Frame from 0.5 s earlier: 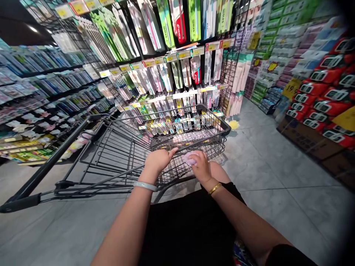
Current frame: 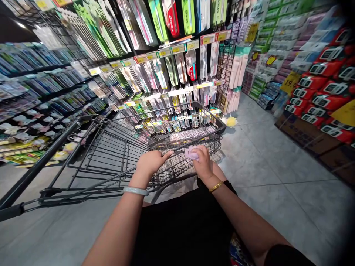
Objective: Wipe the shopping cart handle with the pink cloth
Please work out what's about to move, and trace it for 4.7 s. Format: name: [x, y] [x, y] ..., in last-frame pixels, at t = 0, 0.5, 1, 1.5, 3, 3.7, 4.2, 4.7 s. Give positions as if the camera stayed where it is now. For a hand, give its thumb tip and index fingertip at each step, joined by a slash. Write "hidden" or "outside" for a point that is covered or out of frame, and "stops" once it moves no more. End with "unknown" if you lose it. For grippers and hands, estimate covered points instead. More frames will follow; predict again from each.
pink cloth: [192, 153] [200, 148] [209, 139] [213, 138] [195, 147] [191, 164] [179, 168] [166, 173]
dark wire shopping cart: [139, 154] [140, 152] [142, 147] [145, 141] [145, 139] [142, 144] [137, 150] [135, 152]
left hand: [172, 152]/[160, 164] [171, 151]/[161, 163] [201, 138]/[190, 147] [197, 137]/[185, 147] [194, 137]/[184, 147] [170, 147]/[161, 156] [164, 151]/[153, 165] [164, 152]/[154, 163]
right hand: [198, 158]/[191, 152] [203, 151]/[199, 145] [208, 143]/[211, 138] [213, 138]/[217, 133] [195, 150]/[197, 144] [191, 162]/[193, 158] unknown

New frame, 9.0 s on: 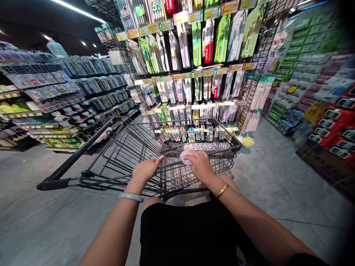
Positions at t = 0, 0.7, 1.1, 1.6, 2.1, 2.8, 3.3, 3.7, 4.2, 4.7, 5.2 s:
pink cloth: [186, 157] [207, 151] [224, 148] [215, 152] [210, 154] [215, 163] [213, 164] [205, 177] [212, 165] [212, 168] [214, 163]
left hand: [163, 156]/[156, 168] [167, 157]/[158, 168] [200, 155]/[190, 163] [196, 156]/[185, 165] [188, 159]/[177, 168] [203, 158]/[195, 166] [195, 161]/[186, 171] [185, 168]/[176, 180] [203, 179]/[198, 186] [198, 184]/[196, 193] [199, 184]/[197, 193]
right hand: [193, 164]/[183, 159] [208, 167]/[197, 161] [225, 158]/[215, 152] [221, 156]/[211, 149] [216, 161]/[206, 158] [219, 164]/[213, 165] [216, 164]/[211, 166] [213, 174]/[207, 178] [219, 171]/[212, 171] [219, 171]/[211, 166] [222, 167]/[212, 161]

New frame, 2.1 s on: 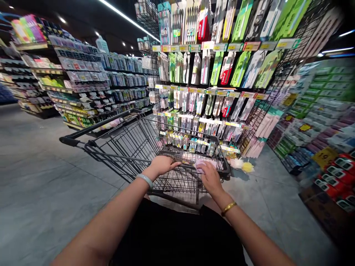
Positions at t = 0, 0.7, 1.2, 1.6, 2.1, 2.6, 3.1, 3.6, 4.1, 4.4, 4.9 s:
pink cloth: [204, 165] [206, 174] [203, 174] [193, 184] [202, 174] [201, 177] [204, 173] [205, 173] [206, 165] [199, 184] [197, 183]
left hand: [181, 163]/[170, 169] [195, 166]/[186, 172] [188, 167]/[178, 175] [177, 170]/[166, 179] [190, 185]/[184, 191] [184, 188]/[181, 196] stops
right hand: [207, 173]/[199, 167] [209, 176]/[203, 176] [206, 175]/[201, 176] [200, 183]/[195, 185] [206, 181]/[200, 180] [206, 181]/[200, 175] [210, 179]/[203, 170] [202, 178]/[202, 170] [203, 168]/[201, 168] [195, 187]/[193, 185] [196, 181]/[193, 178]

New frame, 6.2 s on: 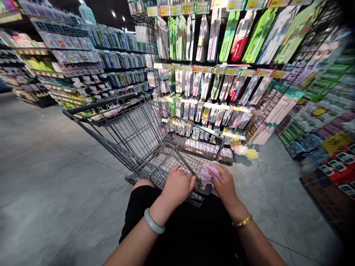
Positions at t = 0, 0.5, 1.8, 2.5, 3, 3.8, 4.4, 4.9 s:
pink cloth: [210, 174] [199, 185] [188, 152] [199, 154] [174, 152] [142, 155] [118, 154] [121, 132]
left hand: [193, 178]/[188, 184] [175, 167]/[175, 168] [182, 152]/[177, 156] [159, 151]/[156, 157] [151, 152]/[150, 156] [122, 148]/[116, 157] [101, 135]/[97, 132] [94, 136]/[94, 130]
right hand: [211, 174]/[209, 168] [200, 187]/[197, 180] [192, 154]/[191, 148] [202, 153]/[201, 149] [174, 154]/[174, 149] [135, 161]/[141, 152] [113, 157]/[121, 152] [116, 127]/[117, 129]

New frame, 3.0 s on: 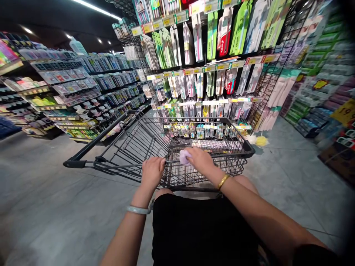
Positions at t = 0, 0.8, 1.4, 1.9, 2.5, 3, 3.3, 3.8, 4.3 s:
pink cloth: [185, 156] [155, 165] [133, 169] [131, 147] [132, 150] [133, 147] [135, 144] [139, 140] [142, 139]
dark wire shopping cart: [166, 151] [165, 156] [164, 156] [163, 155] [160, 154] stops
left hand: [164, 160]/[163, 164] [136, 162]/[131, 171] [113, 154]/[109, 151] [108, 157]/[106, 150] [113, 156]/[107, 149] [121, 149]/[111, 138] [124, 152]/[118, 141] [127, 155]/[120, 146] [129, 155]/[122, 149]
right hand: [186, 157]/[184, 153] [151, 172]/[153, 162] [129, 172]/[135, 166] [125, 143]/[126, 146] [131, 151]/[132, 146] [134, 148]/[132, 146] unknown

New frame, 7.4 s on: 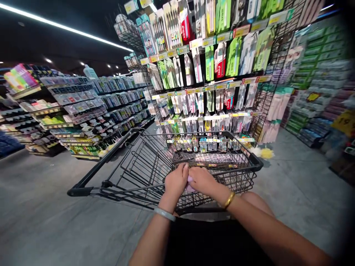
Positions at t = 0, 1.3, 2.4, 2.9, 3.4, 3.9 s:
pink cloth: [190, 184] [225, 172] [219, 174] [220, 183] [220, 195] [244, 188]
dark wire shopping cart: [169, 170] [176, 169] [176, 167] [174, 171] [176, 174] [177, 173]
left hand: [188, 167]/[187, 165] [181, 168]/[174, 181] [213, 170]/[204, 178] [203, 175]/[194, 185] [204, 180]/[200, 178] [222, 192]/[217, 197]
right hand: [192, 180]/[188, 176] [230, 174]/[222, 169] [224, 179]/[217, 172] [228, 189]/[217, 181] [239, 206]/[220, 194] [248, 197]/[240, 184]

